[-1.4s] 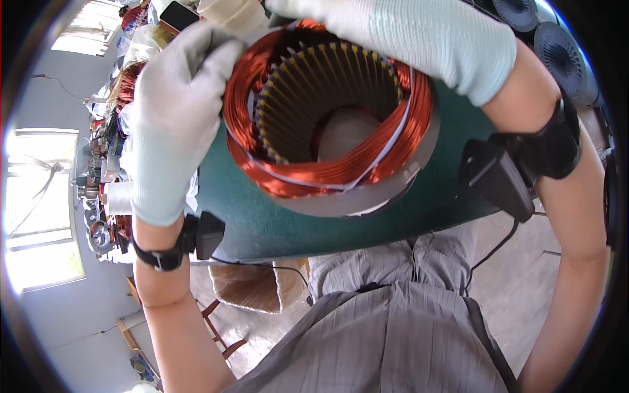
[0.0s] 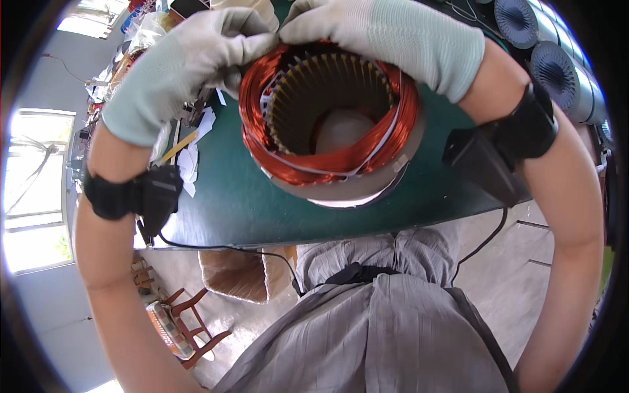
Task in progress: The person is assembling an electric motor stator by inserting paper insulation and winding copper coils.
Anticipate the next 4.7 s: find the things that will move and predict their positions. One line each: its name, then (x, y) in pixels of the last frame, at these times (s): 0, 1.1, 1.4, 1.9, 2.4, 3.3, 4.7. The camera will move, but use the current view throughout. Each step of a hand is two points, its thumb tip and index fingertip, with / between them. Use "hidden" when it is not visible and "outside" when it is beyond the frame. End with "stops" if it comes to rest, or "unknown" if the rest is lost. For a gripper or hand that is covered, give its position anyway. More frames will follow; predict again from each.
beige stepped plastic cylinder: (246, 10) (246, 10) (246, 10) (242, 11) outside stops
left hand: (284, 38)/(273, 50) (263, 169)/(267, 147) (237, 178)/(235, 151) (237, 17)/(234, 13) (196, 25)/(196, 23) (163, 48)/(161, 53) (347, 288)/(357, 250)
right hand: (304, 41)/(285, 45) (449, 172)/(443, 165) (445, 172)/(441, 163) (447, 174)/(441, 165) (452, 180)/(446, 171) (443, 175)/(438, 168) (335, 324)/(319, 314)

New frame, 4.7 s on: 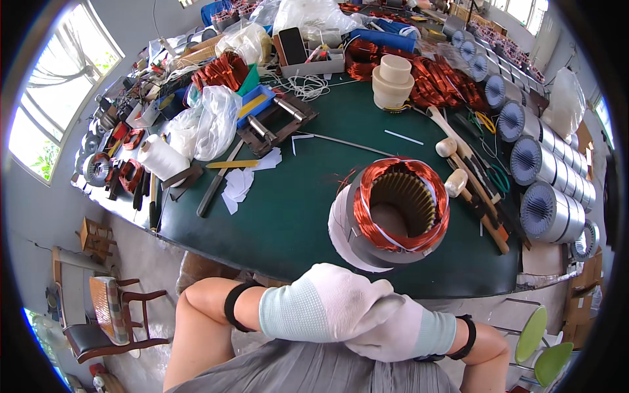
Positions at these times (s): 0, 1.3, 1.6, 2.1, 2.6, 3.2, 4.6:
tangled bundle of white cord: (309, 88) (307, 89) (311, 81) (316, 75) (337, 48) (350, 90) (350, 90)
left hand: (379, 316)/(391, 293) (293, 86)/(285, 80) (303, 28)/(303, 24) (310, 66)/(304, 63) (326, 26)/(327, 26) (310, 90)/(312, 89) (302, 25)/(300, 26)
right hand: (352, 346)/(343, 337) (445, 278)/(440, 269) (444, 279)/(441, 269) (445, 279)/(443, 269) (445, 278)/(443, 268) (445, 279)/(442, 269) (444, 264)/(441, 257)

